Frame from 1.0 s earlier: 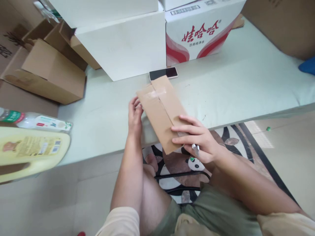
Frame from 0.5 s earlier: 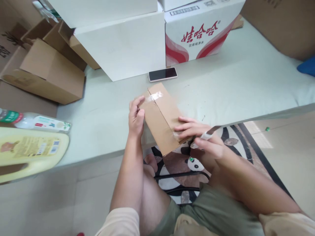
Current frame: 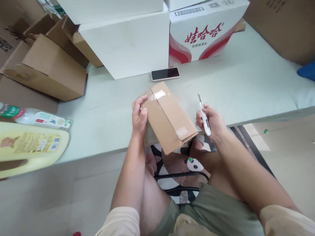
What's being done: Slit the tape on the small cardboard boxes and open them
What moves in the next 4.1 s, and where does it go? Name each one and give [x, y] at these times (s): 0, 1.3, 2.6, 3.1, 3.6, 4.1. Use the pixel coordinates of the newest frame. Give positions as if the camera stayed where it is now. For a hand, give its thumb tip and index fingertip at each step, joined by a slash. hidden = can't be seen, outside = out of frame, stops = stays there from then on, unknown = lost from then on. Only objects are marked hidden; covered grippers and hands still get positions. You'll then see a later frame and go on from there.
small taped cardboard box: [169, 118] [185, 121] [188, 118] [191, 120] [189, 119] [188, 119]
white utility knife: [204, 118] [210, 113] hidden hidden hidden [251, 172]
left hand: [145, 109]/[145, 98] [166, 113]/[164, 102] [166, 113]/[165, 103] [167, 114]/[166, 103] [165, 114]/[164, 103] [164, 115]/[162, 103]
right hand: [202, 110]/[203, 106] [200, 112]/[190, 103] unknown

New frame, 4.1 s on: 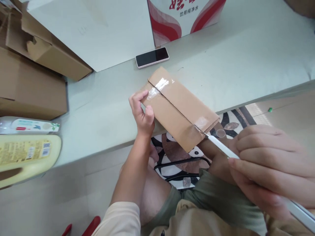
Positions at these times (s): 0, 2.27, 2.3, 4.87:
small taped cardboard box: [177, 109] [137, 81] [136, 81] [161, 97]
white utility knife: [246, 167] [198, 97] [199, 97] hidden
right hand: [238, 190]/[221, 169] [189, 102]/[190, 87] [190, 101]/[190, 87] [181, 120]/[184, 108]

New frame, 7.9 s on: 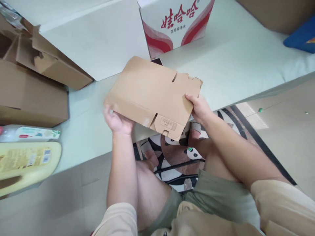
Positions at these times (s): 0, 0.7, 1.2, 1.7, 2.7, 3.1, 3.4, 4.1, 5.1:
small taped cardboard box: [153, 97] [252, 45] [234, 32] [224, 24] stops
small taped cardboard box: [59, 64] [59, 64] [59, 64] [59, 64] [104, 82] [125, 91] [168, 112] [164, 110] [163, 112]
left hand: [112, 102]/[122, 99] [121, 103]/[129, 102] [121, 103]/[129, 104] [110, 105]/[118, 107] [75, 120]/[79, 120] [53, 137]/[54, 133] [100, 119]/[124, 119] [112, 116]/[131, 108] [130, 111]/[134, 114]
right hand: [184, 94]/[183, 94] [252, 83]/[263, 97] unknown

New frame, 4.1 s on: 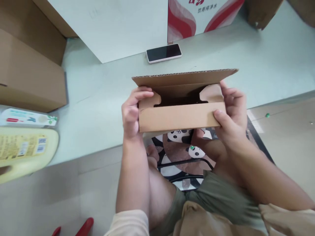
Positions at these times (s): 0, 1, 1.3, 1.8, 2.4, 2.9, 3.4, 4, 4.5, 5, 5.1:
white utility knife: [204, 104] [204, 104] [204, 104] [204, 104] [204, 104] [204, 104] [204, 104] [209, 102] [287, 131] [233, 152] [227, 149]
small taped cardboard box: [182, 105] [180, 108] [174, 103] [170, 84] [170, 84] [190, 94] [173, 103] [173, 102] [179, 93] [176, 94] [176, 93]
left hand: [132, 106]/[152, 98] [149, 102]/[153, 107] [135, 103]/[140, 103] [128, 92]/[130, 94] [151, 101]/[160, 103] [172, 110]/[170, 110] [162, 108]/[173, 96] [160, 107]/[170, 96] [167, 100]/[175, 88] stops
right hand: [213, 113]/[219, 94] [215, 114]/[213, 98] [228, 108]/[220, 89] [213, 110]/[201, 95] [214, 126]/[208, 97] [217, 130]/[210, 111] [211, 109]/[199, 102] [211, 108]/[205, 102] [268, 133]/[255, 135] [217, 153]/[219, 152] [212, 156]/[213, 154]

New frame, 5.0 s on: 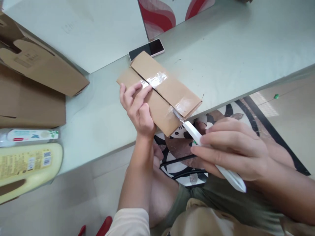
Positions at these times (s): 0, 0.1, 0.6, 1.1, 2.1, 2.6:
white utility knife: [209, 149] [205, 147] [202, 142] [204, 146] [190, 98] [187, 87]
small taped cardboard box: [160, 93] [160, 92] [160, 91] [160, 91] [153, 94] hidden
left hand: [141, 103]/[151, 88] [141, 103]/[151, 87] [143, 104]/[153, 88] [143, 102]/[152, 87] [135, 106]/[142, 91] unknown
right hand: [194, 152]/[196, 151] [191, 155]/[192, 153] [190, 144]/[190, 150] [191, 145]/[192, 153] unknown

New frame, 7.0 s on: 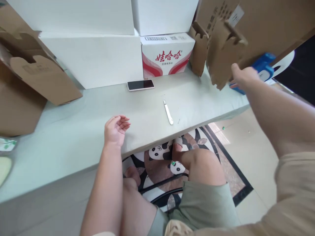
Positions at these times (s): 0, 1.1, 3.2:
small taped cardboard box: [224, 54] [196, 68] [196, 68]
small cardboard box with open flaps: [47, 77] [47, 77] [154, 116]
left hand: [121, 116]/[124, 117] [93, 127]/[91, 128] [114, 120]/[123, 116]
right hand: [217, 97]/[218, 101] [83, 104]/[79, 91] [169, 120]/[176, 102]

